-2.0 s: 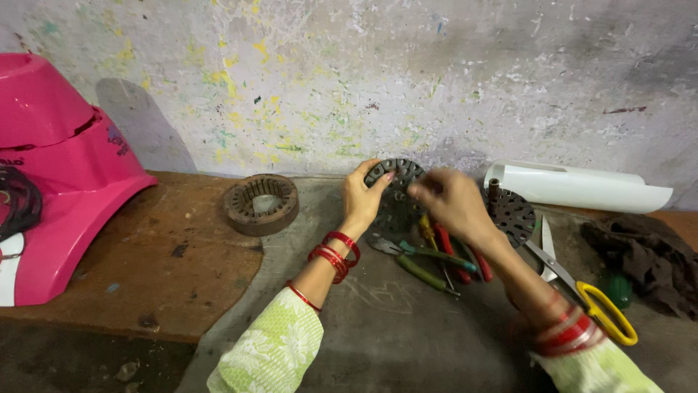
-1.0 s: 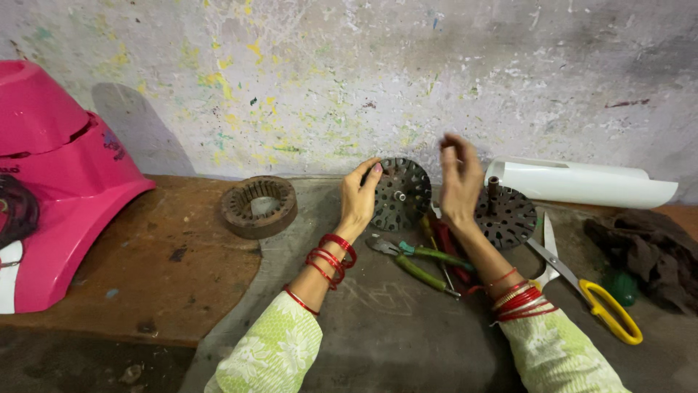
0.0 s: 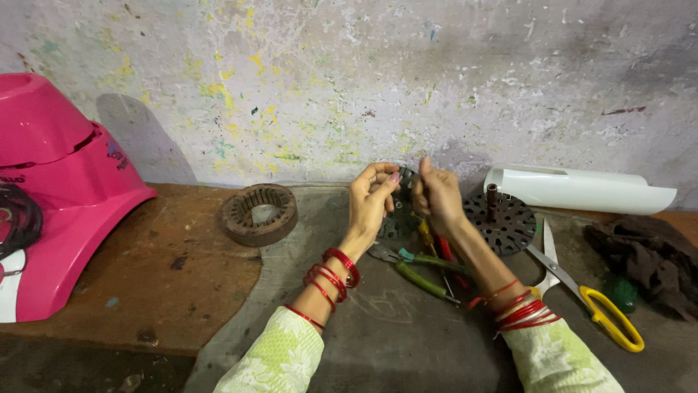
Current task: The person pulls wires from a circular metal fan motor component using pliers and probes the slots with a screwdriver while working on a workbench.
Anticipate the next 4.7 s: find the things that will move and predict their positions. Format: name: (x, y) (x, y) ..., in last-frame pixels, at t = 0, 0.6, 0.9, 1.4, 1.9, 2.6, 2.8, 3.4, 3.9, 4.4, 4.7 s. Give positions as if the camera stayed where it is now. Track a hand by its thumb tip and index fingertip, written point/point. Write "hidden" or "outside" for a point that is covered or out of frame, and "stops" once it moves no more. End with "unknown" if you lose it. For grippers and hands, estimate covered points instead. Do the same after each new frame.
left hand: (396, 177)/(397, 173) (425, 190)/(436, 188) (429, 195)/(435, 192) (416, 181)/(434, 193) (413, 183)/(434, 189) (362, 160)/(360, 158) (366, 166)/(365, 165) (384, 181)/(371, 168) stops
right hand: (425, 162)/(421, 192) (424, 177)/(434, 244) (428, 176)/(430, 256) (423, 180)/(420, 255) (427, 177)/(418, 255) (435, 162)/(433, 177) (447, 155)/(450, 179) (413, 171)/(415, 158) (393, 183)/(404, 161) (402, 179)/(406, 165) (395, 181)/(406, 165)

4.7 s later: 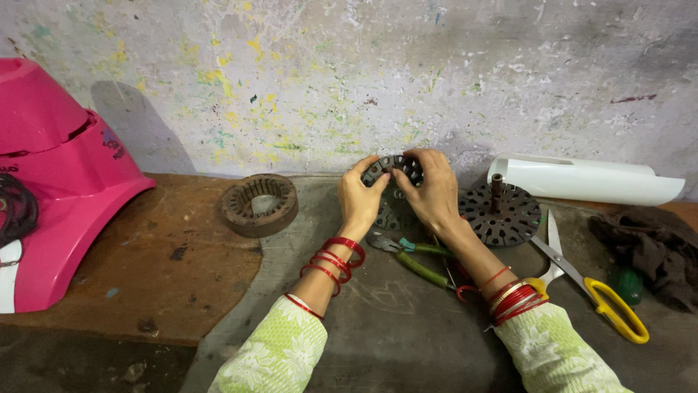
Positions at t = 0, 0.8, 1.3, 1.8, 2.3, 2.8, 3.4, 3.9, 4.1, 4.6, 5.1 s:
slotted metal fan stator disc: (392, 191) (400, 192) (402, 194) (402, 196) (399, 197) (397, 201) (394, 206) (390, 211) (387, 211) stops
green-handled pliers: (410, 254) (410, 254) (410, 254) (410, 255) (413, 251) (430, 203) stops
right hand: (397, 173)/(408, 156) (407, 170)/(413, 157) (412, 235)/(421, 224) (424, 268)/(416, 241) (433, 272)/(424, 243) (442, 221)/(430, 207) (424, 211)/(435, 204) (428, 212)/(435, 201) (429, 214)/(440, 210) (423, 212)/(439, 219) (422, 212)/(435, 217)

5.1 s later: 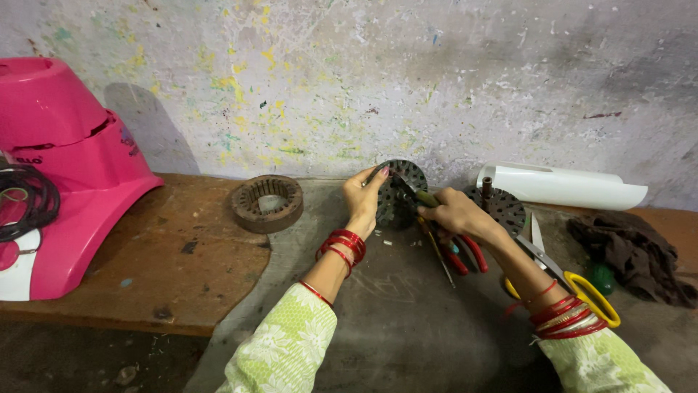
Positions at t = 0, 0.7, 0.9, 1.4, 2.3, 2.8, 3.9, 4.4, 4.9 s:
green-handled pliers: (423, 198) (423, 201) (422, 202) (422, 204) (415, 210) (412, 220) (419, 221) (416, 220) (415, 217)
right hand: (420, 209)/(430, 214) (420, 216)/(428, 210) (419, 226)/(428, 222) (417, 227)/(425, 226) (409, 233)/(410, 226) (396, 240)/(403, 234) (410, 219)/(404, 235) (408, 223)/(411, 244) (405, 221)/(416, 239)

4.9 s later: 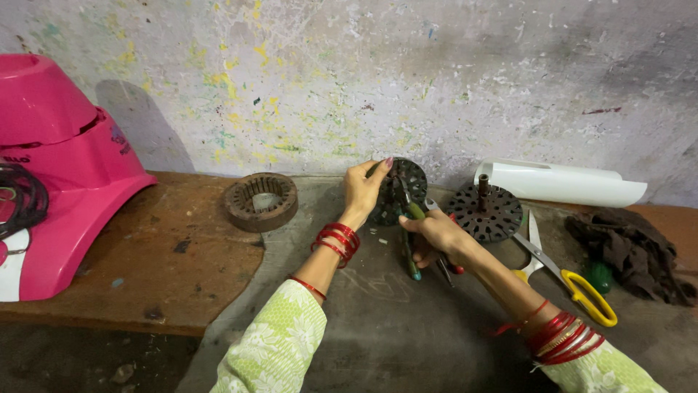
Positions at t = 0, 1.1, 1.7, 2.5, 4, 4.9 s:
green-handled pliers: (411, 215) (412, 214) (413, 216) (413, 219) (414, 223) (392, 247)
left hand: (390, 161)/(388, 170) (394, 163)/(388, 171) (397, 165)/(390, 174) (400, 162)/(392, 167) (408, 171)/(400, 173) (377, 162)/(381, 167)
right hand: (401, 219)/(413, 237) (399, 221)/(412, 237) (399, 220)/(412, 237) (393, 233)/(402, 231) (406, 246)/(417, 244) (431, 171)/(430, 170)

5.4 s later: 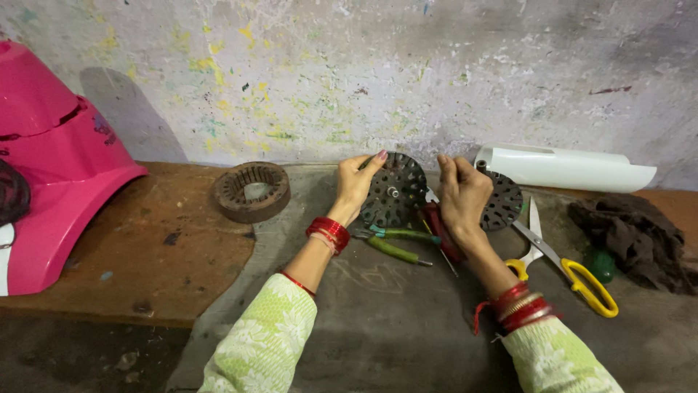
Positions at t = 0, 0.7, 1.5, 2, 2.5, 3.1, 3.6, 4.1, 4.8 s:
slotted metal fan stator disc: (393, 189) (379, 183) stops
yellow-handled screwdriver: (430, 230) (416, 211) (435, 171) (428, 219) (416, 223) (429, 213) (431, 208) (433, 207) (409, 221)
left hand: (384, 155)/(384, 164) (362, 149)/(365, 158) (366, 150)/(366, 157) (370, 163)/(372, 157) (370, 162)/(370, 154) (374, 161)/(372, 155) (368, 172)/(368, 153) (373, 165)/(372, 153) (373, 165)/(368, 149)
right hand: (442, 159)/(444, 181) (419, 217)/(432, 208) (440, 175)/(440, 180) (407, 187)/(413, 183) (393, 199)/(402, 199) (405, 186)/(414, 189) (405, 185)/(413, 188) (402, 183)/(410, 187) (396, 199)/(401, 195)

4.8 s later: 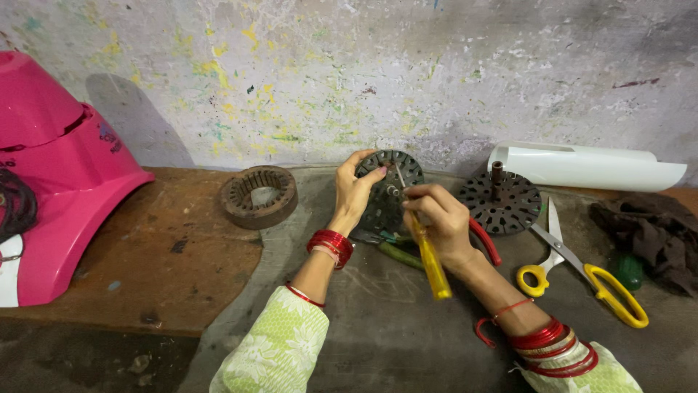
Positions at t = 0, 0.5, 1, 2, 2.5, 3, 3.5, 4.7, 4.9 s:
yellow-handled screwdriver: (422, 238) (420, 238) (438, 235) (414, 243) (418, 254) (416, 248) (434, 232) (446, 222) (446, 220)
right hand: (408, 207)/(413, 203) (404, 214)/(404, 206) (414, 199)/(421, 199) (399, 220)/(402, 215) (399, 223)/(395, 215) (400, 221)/(395, 213) (417, 197)/(419, 189) (409, 187)/(421, 190) (410, 187)/(423, 191)

